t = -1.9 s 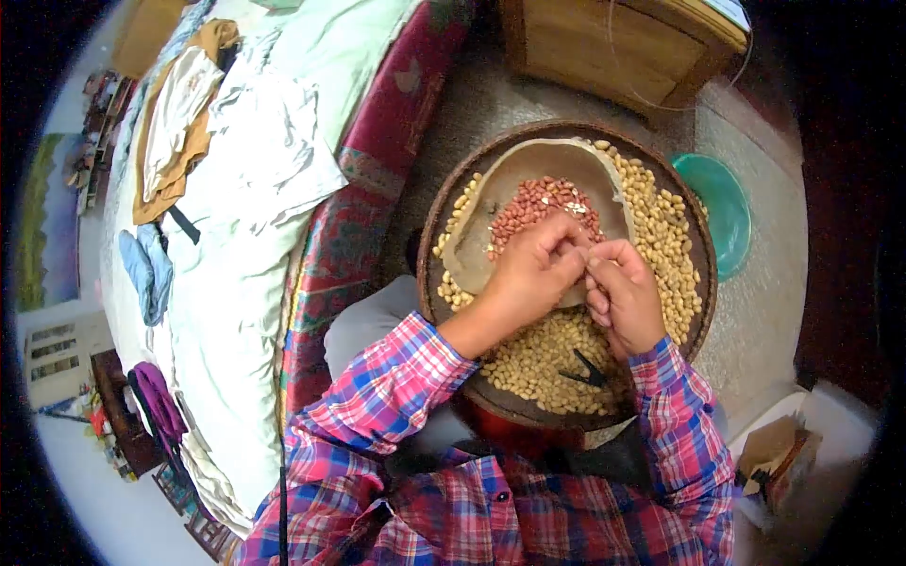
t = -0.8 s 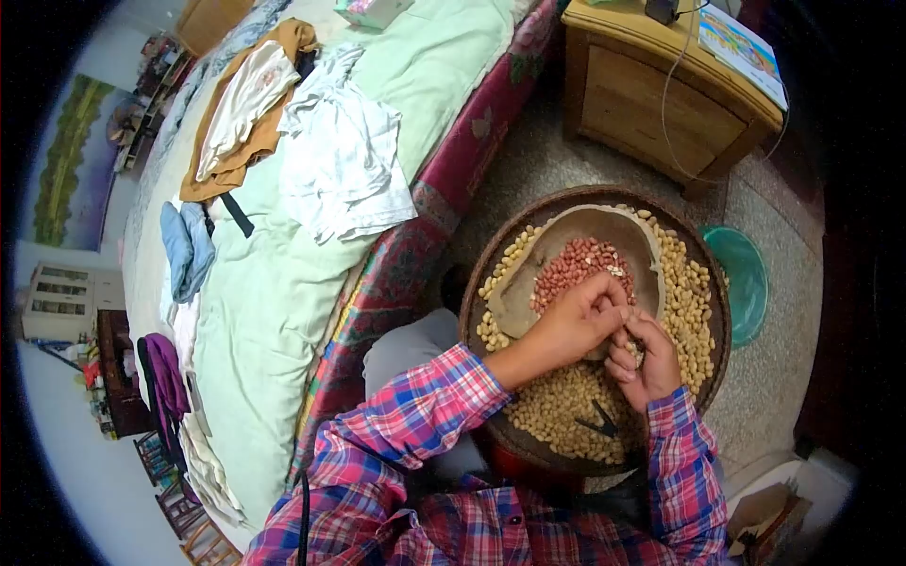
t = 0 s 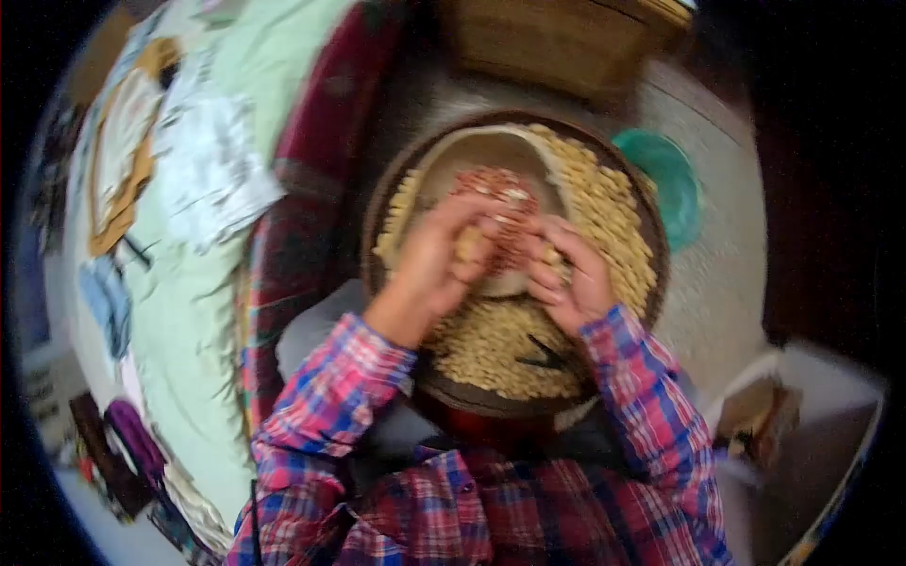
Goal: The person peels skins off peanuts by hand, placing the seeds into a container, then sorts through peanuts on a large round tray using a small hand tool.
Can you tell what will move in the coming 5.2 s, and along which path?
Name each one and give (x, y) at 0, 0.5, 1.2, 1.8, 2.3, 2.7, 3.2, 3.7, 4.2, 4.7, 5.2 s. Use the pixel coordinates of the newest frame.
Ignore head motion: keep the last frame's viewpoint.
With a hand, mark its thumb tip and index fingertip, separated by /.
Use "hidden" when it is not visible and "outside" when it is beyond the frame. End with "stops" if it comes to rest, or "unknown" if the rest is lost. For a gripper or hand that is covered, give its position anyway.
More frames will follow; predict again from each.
handful of empty peanut shells: (553, 260) (717, 194) hidden hidden hidden hidden hidden hidden hidden hidden hidden
handful of unshelled peanuts: (469, 248) (477, 249) (499, 246) (484, 265) (482, 263) hidden hidden hidden hidden hidden hidden
left hand: (476, 201)/(493, 209) (476, 207)/(496, 213) (480, 192)/(527, 208) (488, 221)/(513, 224) (495, 224)/(507, 222) (501, 226)/(505, 231) (510, 236)/(516, 245) (516, 232)/(515, 251) (506, 232)/(521, 249) (510, 226)/(512, 240) (526, 242)/(515, 231)
right hand: (555, 226)/(537, 226) (733, 177)/(720, 173) (617, 192)/(610, 178) (530, 239)/(537, 225) (524, 238)/(527, 223) (520, 241)/(523, 228) (529, 247)/(525, 230) (529, 245)/(526, 239) (521, 242)/(520, 240) (541, 228)/(531, 226) (553, 222)/(528, 231)

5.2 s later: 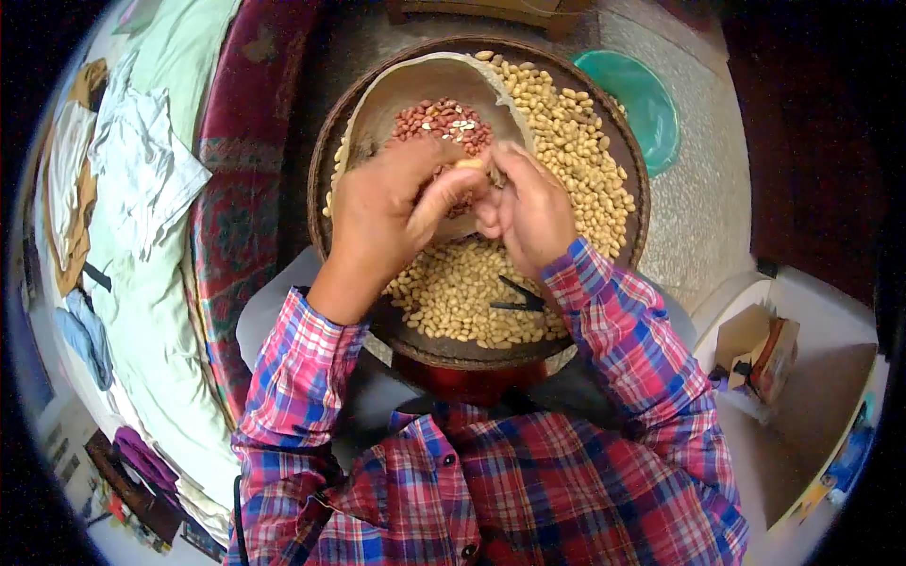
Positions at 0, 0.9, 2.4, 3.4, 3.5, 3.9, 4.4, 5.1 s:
peanut pod: hidden (441, 178) (468, 160) (467, 158) (465, 155) (464, 151) hidden hidden
handful of empty peanut shells: (497, 177) hidden (517, 178) hidden hidden hidden (509, 192) (516, 184)
left hand: (469, 171)/(457, 161) (408, 126)/(459, 148) (450, 156)/(467, 168) (447, 158)/(459, 159) (450, 160)/(459, 156) (456, 163)/(456, 148) (449, 161)/(470, 151) (426, 132)/(465, 143)
right hand: (504, 146)/(476, 161) (452, 182)/(445, 174) (474, 169)/(473, 154) (481, 155)/(470, 141) (479, 155)/(471, 140) (479, 154)/(473, 136) (517, 135)/(487, 155) (468, 175)/(466, 160)

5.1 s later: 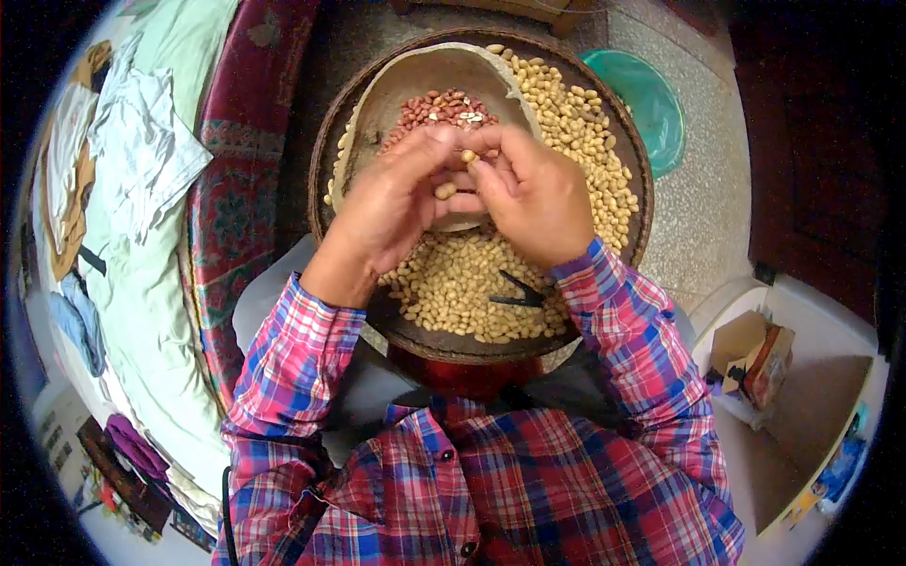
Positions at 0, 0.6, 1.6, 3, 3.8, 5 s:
handful of unshelled peanuts: (446, 190) (440, 201) (457, 213) (453, 211) hidden (462, 219)
peanut pod: (469, 157) (483, 147) (484, 157) (470, 160) (481, 180) (482, 161)
handful of empty peanut shells: (525, 177) (533, 170) (530, 175) (526, 176) (519, 199) (519, 179)
left hand: (437, 120)/(475, 134) (464, 147)/(477, 162) (463, 150)/(490, 162) (447, 144)/(486, 160) (460, 158)/(484, 184) (468, 148)/(487, 173)
right hand: (478, 166)/(476, 150) (481, 156)/(485, 141) (477, 184)/(480, 157) (476, 169)/(473, 160) (465, 226)/(465, 179) (487, 166)/(481, 156)

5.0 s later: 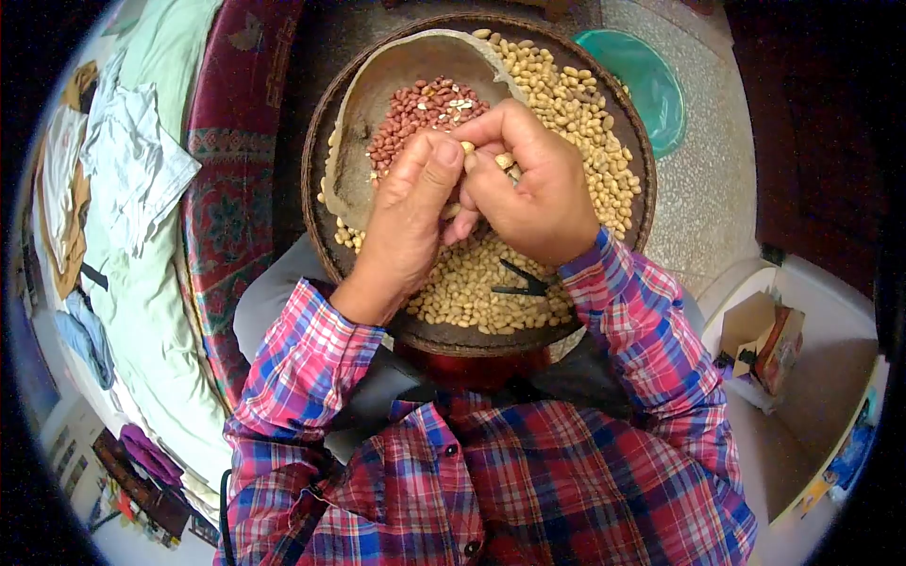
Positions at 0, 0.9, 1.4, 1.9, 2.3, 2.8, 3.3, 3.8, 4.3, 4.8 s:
peanut pod: (467, 149) (460, 145) (457, 143) (462, 140) (466, 139) (471, 136) hidden hidden hidden (443, 133)
left hand: (450, 137)/(475, 161) (461, 148)/(482, 165) (430, 127)/(463, 170) (431, 121)/(468, 159) (439, 126)/(463, 177) (455, 129)/(493, 142) (461, 136)/(490, 157) (433, 121)/(461, 176) (445, 120)/(458, 166) (458, 138)/(441, 137)
right hand: (472, 153)/(466, 143) (464, 155)/(481, 150) (487, 133)/(474, 134) (466, 137)/(458, 137) (475, 140)/(470, 140) (470, 144)/(462, 134) (468, 146)/(467, 144) (468, 135)/(456, 139) (510, 112)/(491, 120) (521, 110)/(502, 127)

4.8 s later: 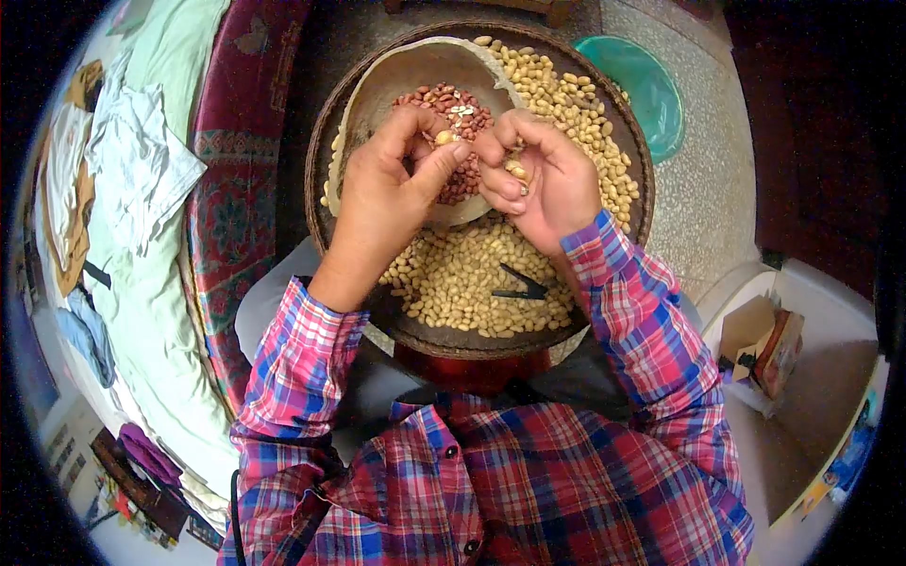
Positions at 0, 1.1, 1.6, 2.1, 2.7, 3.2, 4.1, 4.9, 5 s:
peanut pod: (444, 139) hidden (470, 153) hidden hidden (452, 138) (459, 138) (466, 142) (467, 142)
left hand: (460, 144)/(443, 143) (461, 135)/(482, 157) (456, 143)/(482, 169) (442, 126)/(465, 178) (464, 141)/(460, 145) (453, 147)/(453, 127) (457, 151)/(460, 124) stops
right hand: (520, 117)/(502, 133) (470, 153)/(471, 143) (472, 153)/(472, 149) (472, 139)/(465, 141) (521, 121)/(504, 126) (512, 142)/(494, 136) (490, 130)/(473, 143) (486, 136)/(477, 144) (486, 138)/(477, 143)

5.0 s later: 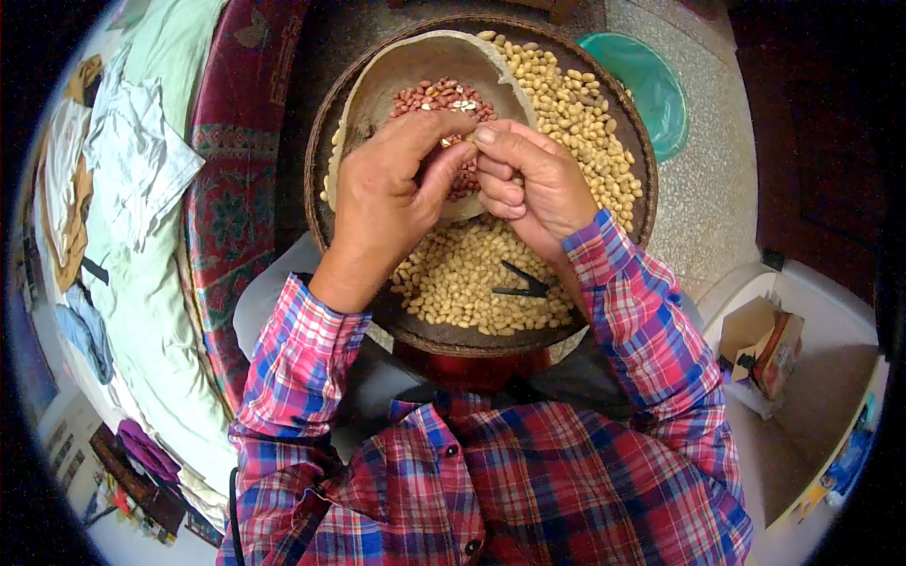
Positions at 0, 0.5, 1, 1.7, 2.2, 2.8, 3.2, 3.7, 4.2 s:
peanut pod: hidden hidden hidden (435, 134) (452, 143) (462, 135) (477, 140) (472, 136) (462, 134)
handful of empty peanut shells: (515, 179) (510, 175) (506, 172) hidden hidden (517, 144) (531, 152) hidden hidden
left hand: (462, 150)/(466, 124) (458, 144)/(461, 128) (464, 145)/(474, 128) (436, 139)/(451, 124) (454, 151)/(460, 126) (445, 142)/(451, 135) (461, 151)/(474, 159) (460, 139)/(469, 160) (451, 135)/(462, 133)
right hand: (490, 133)/(480, 139) (487, 134)/(473, 139) (511, 118)/(485, 138) (487, 131)/(466, 137) (481, 130)/(473, 135) (468, 143)/(465, 127) (476, 149)/(482, 145) (494, 137)/(479, 135) (486, 134)/(471, 129)

